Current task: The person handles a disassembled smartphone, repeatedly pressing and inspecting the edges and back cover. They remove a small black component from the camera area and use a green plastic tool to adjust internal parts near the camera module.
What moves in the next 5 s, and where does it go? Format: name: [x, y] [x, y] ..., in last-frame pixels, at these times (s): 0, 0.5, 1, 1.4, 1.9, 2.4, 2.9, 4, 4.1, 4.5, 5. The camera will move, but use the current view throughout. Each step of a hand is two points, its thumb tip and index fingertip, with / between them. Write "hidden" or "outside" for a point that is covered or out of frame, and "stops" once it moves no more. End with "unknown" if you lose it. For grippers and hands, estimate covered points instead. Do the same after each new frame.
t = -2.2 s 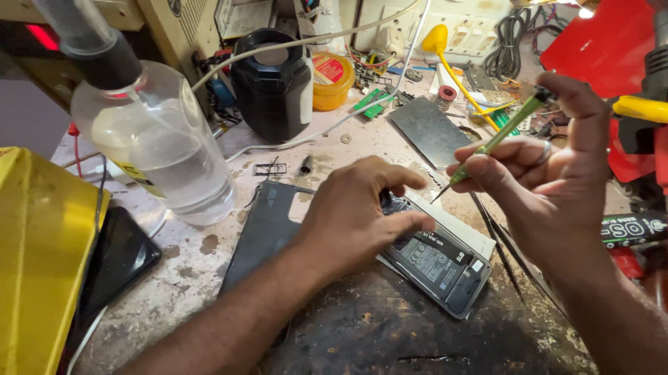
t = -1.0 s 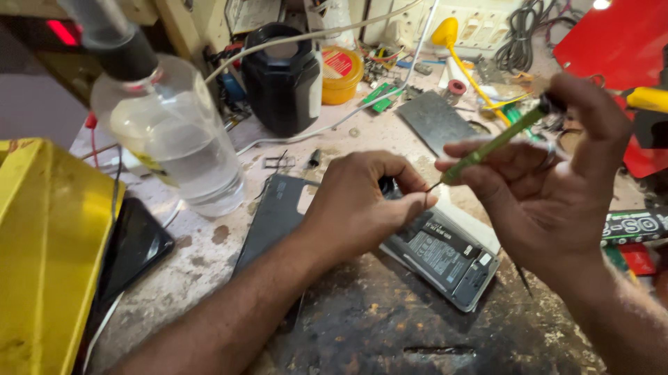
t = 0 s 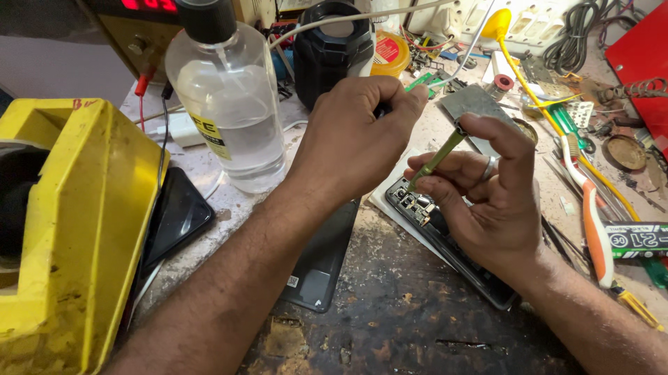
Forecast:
green precision screwdriver: [438, 157] [436, 160] [430, 169] [428, 161] [422, 171] [422, 173] [422, 183] [543, 160] [541, 162] [551, 142] [477, 162]
small black camera cover: [382, 109] [381, 116] hidden hidden hidden hidden hidden [385, 134] [386, 136] [382, 148] [386, 157]
left hand: [423, 91]/[398, 129] [412, 110]/[393, 128] [396, 192]/[390, 185] [403, 189]/[385, 182] [416, 194]/[383, 183] [402, 185]/[387, 183] [414, 187]/[387, 182] [419, 138]/[399, 140] [422, 139]/[401, 140] [411, 158]/[401, 154] [401, 178]/[400, 166]
right hand: [428, 184]/[468, 126] [428, 186]/[463, 131] [435, 175]/[466, 137] [419, 178]/[458, 136] [430, 179]/[449, 153] [419, 194]/[446, 152] [414, 197]/[448, 165] [519, 170]/[521, 170] [518, 172]/[516, 173] [528, 150]/[526, 156] [456, 171]/[458, 175]

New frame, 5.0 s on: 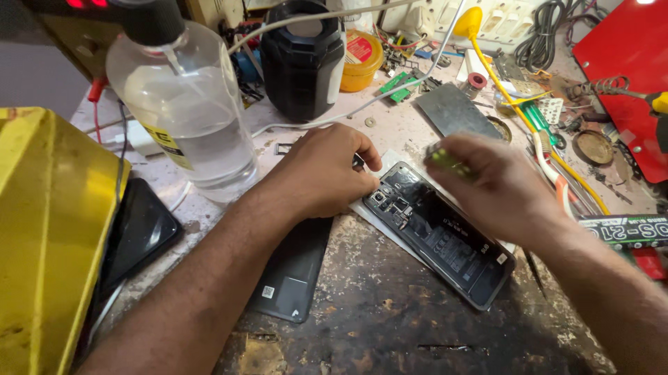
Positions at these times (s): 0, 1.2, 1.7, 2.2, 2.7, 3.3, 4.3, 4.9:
green precision screwdriver: [451, 164] [526, 155] [513, 161] [525, 151] [511, 161] [468, 159] [414, 185] [471, 134]
left hand: [373, 183]/[373, 170] [383, 179]/[372, 169] [384, 179]/[372, 170] [386, 180]/[372, 169] [386, 180]/[374, 170] [375, 188]/[374, 174] [365, 206]/[372, 181] [372, 185]/[372, 182]
right hand: [431, 173]/[433, 177] [498, 162]/[500, 169] [488, 171]/[491, 167] [502, 157]/[506, 159] [489, 174]/[493, 165] [455, 169]/[460, 165] [398, 195]/[396, 181] [484, 128]/[492, 103]

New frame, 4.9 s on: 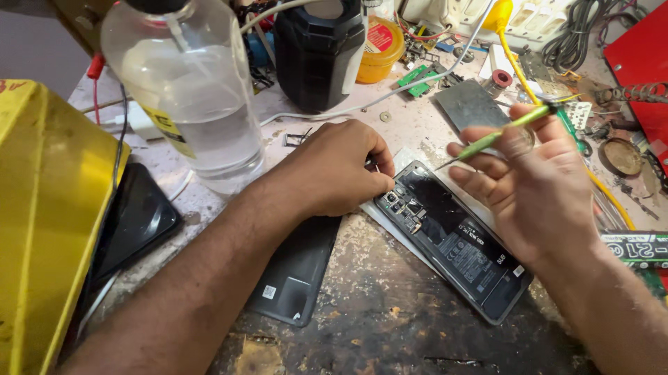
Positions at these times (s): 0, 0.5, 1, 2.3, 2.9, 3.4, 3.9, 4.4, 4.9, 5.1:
green precision screwdriver: [495, 136] [479, 140] [470, 144] [471, 146] [457, 159] [461, 164] [453, 155] [448, 161] stops
left hand: [385, 186]/[384, 182] [387, 185]/[384, 180] [385, 184]/[386, 180] [395, 190]/[385, 181] [395, 186]/[385, 178] [396, 188]/[384, 182] [402, 196]/[382, 181] stops
right hand: [511, 130]/[520, 104] [447, 163]/[520, 100] [445, 168]/[513, 103] [453, 171]/[513, 108] [443, 183]/[496, 124] [438, 174]/[492, 129] [427, 179]/[495, 121] [446, 176]/[486, 129] [430, 187]/[482, 133] [437, 185]/[479, 136]

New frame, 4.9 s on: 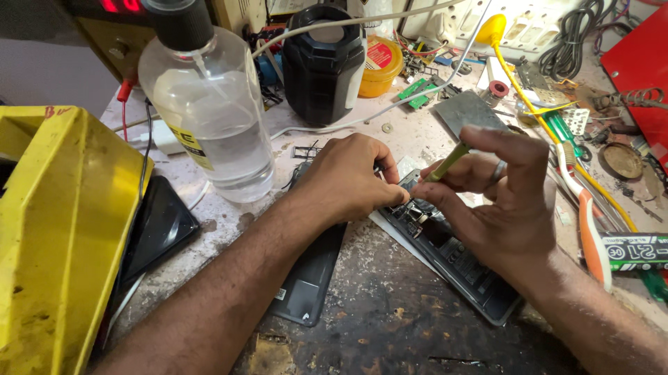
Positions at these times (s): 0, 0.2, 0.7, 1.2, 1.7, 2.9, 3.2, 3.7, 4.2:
green precision screwdriver: [444, 167] [443, 167] [502, 126] [507, 175] [457, 160] stops
small black camera cover: hidden hidden [377, 159] [385, 147] [424, 167] [460, 159] [435, 170] [407, 202] [408, 210]
left hand: [405, 201]/[387, 189] [405, 202]/[386, 188] [421, 187]/[388, 181] [395, 130]/[398, 134] [419, 156]/[421, 150] [438, 158]/[435, 152] [420, 153]/[425, 148] [396, 182]/[397, 179] [402, 201]/[397, 190]
right hand: [429, 192]/[473, 140] [435, 190]/[470, 143] [472, 155]/[520, 86] [494, 165]/[499, 111] [462, 172]/[448, 150] [490, 148]/[483, 133] [471, 171]/[460, 160] [430, 207]/[427, 197] [441, 208]/[428, 197]

